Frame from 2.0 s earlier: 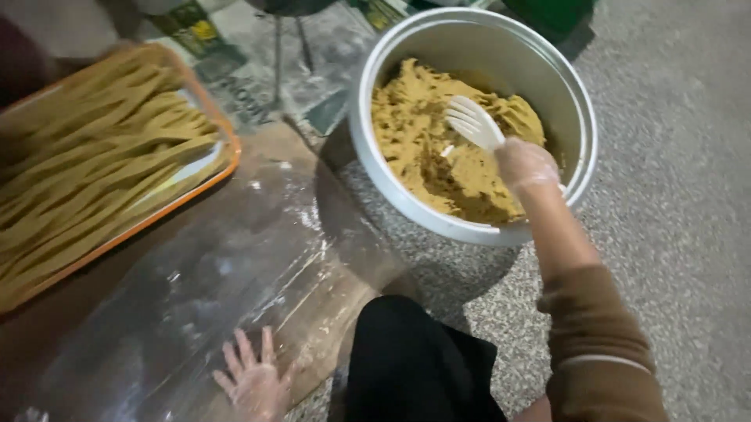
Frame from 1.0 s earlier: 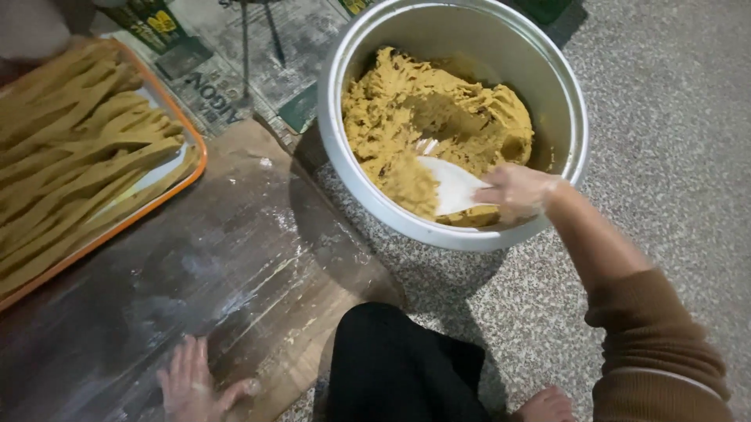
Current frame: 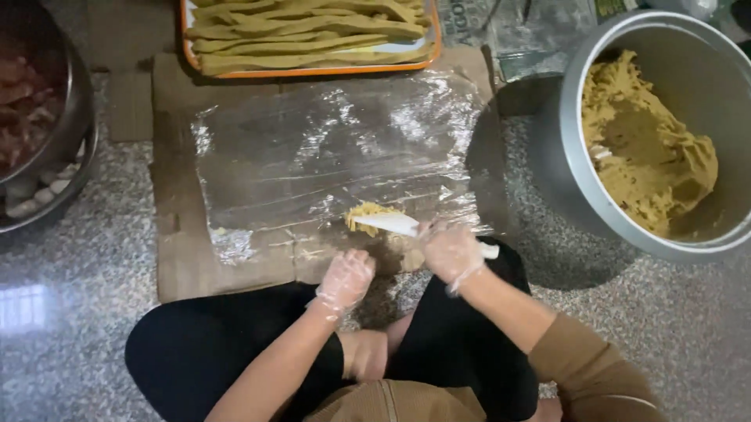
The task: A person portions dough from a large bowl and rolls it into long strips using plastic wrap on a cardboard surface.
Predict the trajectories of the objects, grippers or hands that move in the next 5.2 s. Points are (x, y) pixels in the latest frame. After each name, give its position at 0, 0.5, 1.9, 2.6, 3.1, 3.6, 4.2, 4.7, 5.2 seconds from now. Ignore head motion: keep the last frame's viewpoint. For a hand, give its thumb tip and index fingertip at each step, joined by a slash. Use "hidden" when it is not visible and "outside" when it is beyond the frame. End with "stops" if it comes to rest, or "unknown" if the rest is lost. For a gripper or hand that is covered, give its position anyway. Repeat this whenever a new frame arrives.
white plastic rice paddle: (411, 227) (407, 231) (664, 151) (627, 195) stops
portion of yellow dough: (368, 218) (371, 221) (373, 238) (369, 230) (377, 218) (374, 219) (369, 221) (361, 220) hidden
left hand: (366, 267)/(367, 266) (363, 263)/(365, 265) (362, 276)/(364, 270) (384, 270)/(387, 253) (363, 238)/(361, 209) (362, 221)/(359, 211) (340, 220)/(320, 212) (325, 205)/(322, 204) (343, 227)/(344, 228)
right hand: (436, 240)/(436, 226) (439, 240)/(436, 234) (675, 198)/(659, 178) (408, 238)/(413, 238) (398, 185)/(396, 180) (372, 209)/(372, 206) (411, 201)/(414, 198) (398, 199)/(398, 198) (361, 211)/(360, 206)

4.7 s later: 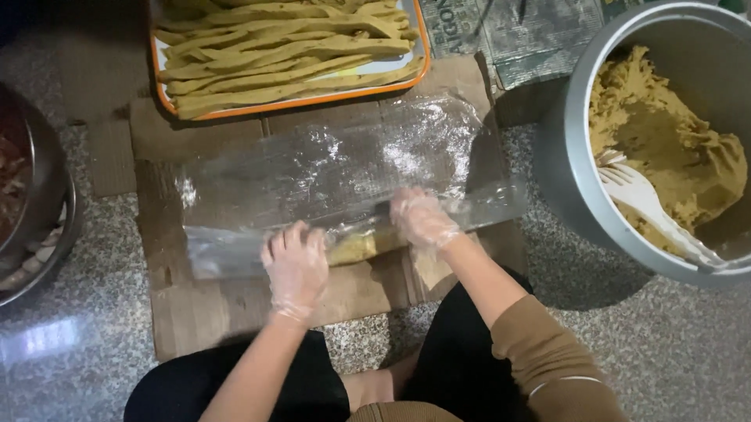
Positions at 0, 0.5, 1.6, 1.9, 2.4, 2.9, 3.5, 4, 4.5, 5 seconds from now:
clear plastic wrap sheet: (340, 188) (342, 185) (322, 190) (333, 185) (333, 187) (335, 195) (335, 188) (343, 183) (333, 192) (329, 189)
portion of yellow dough: (361, 246) hidden (379, 231) (376, 234) (375, 236) (355, 248) (351, 238) (356, 225) (362, 235) (371, 231)
left hand: (320, 238)/(317, 236) (345, 251)/(346, 251) (397, 246)/(387, 222) (416, 230)/(417, 219) (331, 249)/(334, 244) (284, 261)/(269, 245) (345, 275)/(354, 252) (338, 245)/(336, 224) (331, 252)/(332, 236) (364, 245)/(337, 227)
right hand: (399, 220)/(400, 217) (360, 237)/(359, 231) (467, 233)/(461, 202) (477, 212)/(483, 208) (475, 211)/(480, 213) (436, 209)/(428, 204) (407, 205)/(411, 202) (350, 224)/(357, 225) (404, 224)/(404, 219) (481, 227)/(494, 197)

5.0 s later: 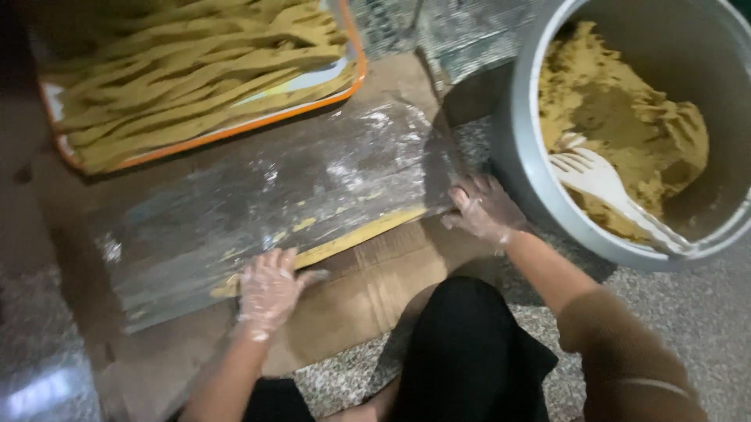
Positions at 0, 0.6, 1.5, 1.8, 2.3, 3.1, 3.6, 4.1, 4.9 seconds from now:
clear plastic wrap sheet: (276, 211) (278, 205) (279, 194) (283, 197) (267, 190) (261, 196) (273, 185) stops
portion of yellow dough: (329, 249) (322, 244) (308, 249) (304, 251) (291, 224) (289, 232) (316, 216) (309, 220) (309, 219)
left hand: (320, 268)/(292, 249) (340, 239)/(341, 224) (173, 299)/(138, 298) (237, 257)/(225, 235) (199, 255)/(199, 247) (399, 181)/(396, 170) (313, 220)/(303, 214) (241, 263)/(233, 254) (155, 290)/(156, 292)
right hand: (443, 227)/(453, 193) (453, 207)/(447, 202) (448, 212)/(442, 190) (360, 212)/(364, 187) (362, 168)/(362, 162) (433, 161)/(431, 151) (420, 148)/(433, 138) (445, 153)/(443, 145) (224, 266)/(227, 261)

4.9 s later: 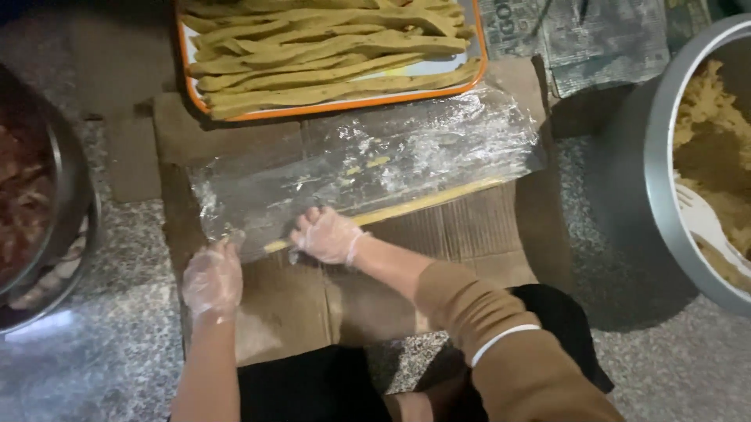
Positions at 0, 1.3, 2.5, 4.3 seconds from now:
clear plastic wrap sheet: (364, 168) (346, 179) (360, 172) (366, 161)
left hand: (232, 247)/(228, 248) (408, 233)/(381, 213) (314, 239)/(310, 234) (327, 226)/(320, 195)
right hand: (301, 239)/(304, 235) (537, 213)/(533, 182) (537, 198)/(540, 196) (413, 192)/(412, 158)

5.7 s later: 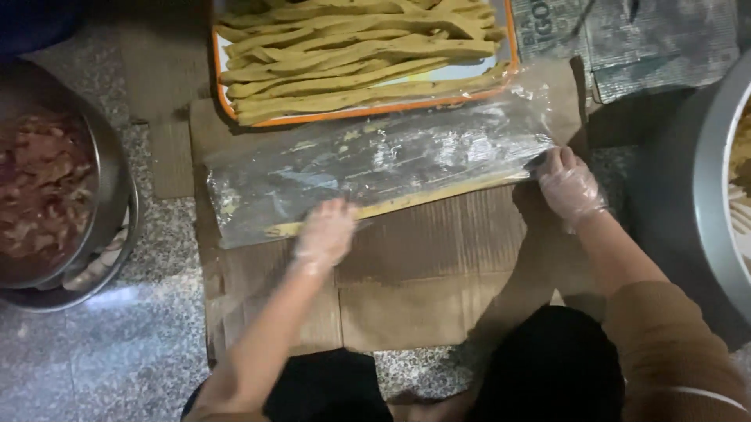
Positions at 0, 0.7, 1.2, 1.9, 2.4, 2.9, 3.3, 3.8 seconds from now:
clear plastic wrap sheet: (378, 162) (379, 164) (384, 189) (380, 256) (371, 251) stops
portion of yellow dough: (397, 203) (387, 209) (395, 210) (379, 226) stops
left hand: (344, 226)/(348, 214) (267, 164)/(242, 139) (272, 246)/(254, 222) (282, 325)/(285, 312) (286, 327)/(289, 321) (293, 319)/(276, 330) (292, 333)/(298, 324) (307, 326)/(306, 325)
right hand: (542, 171)/(553, 163) (469, 112)/(466, 91) (540, 237)/(533, 224) (521, 244)/(524, 223) (515, 218)/(517, 206) (678, 230)/(677, 213) (507, 210)/(501, 195) (322, 248)/(313, 240)

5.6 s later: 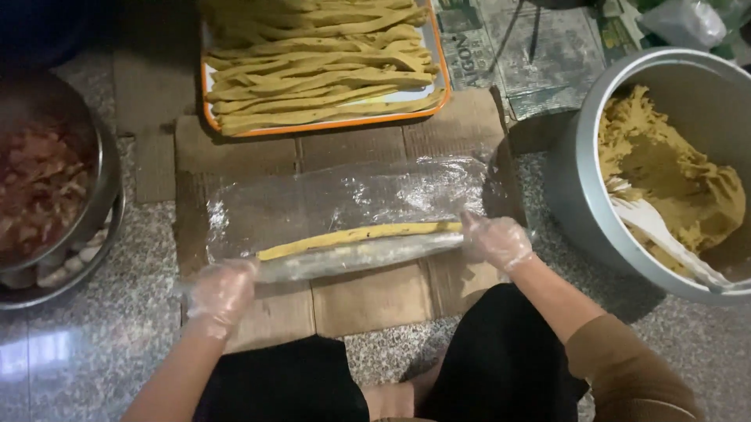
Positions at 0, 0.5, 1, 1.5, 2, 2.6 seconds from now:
clear plastic wrap sheet: (350, 223) (352, 207) (343, 158) (327, 99) (337, 133) (348, 133)
portion of yellow dough: (358, 234) (352, 235) (344, 166) (327, 107) (330, 110) hidden
left hand: (252, 266)/(245, 279) (254, 227)/(262, 219) (215, 182)/(229, 187) (197, 128)/(203, 107) (179, 129)/(200, 128) (168, 154)/(183, 148)
right hand: (473, 236)/(467, 216) (454, 193)/(454, 180) (482, 123)/(490, 122) (458, 89)/(457, 90) (476, 117)/(482, 116) (523, 114)/(519, 113)

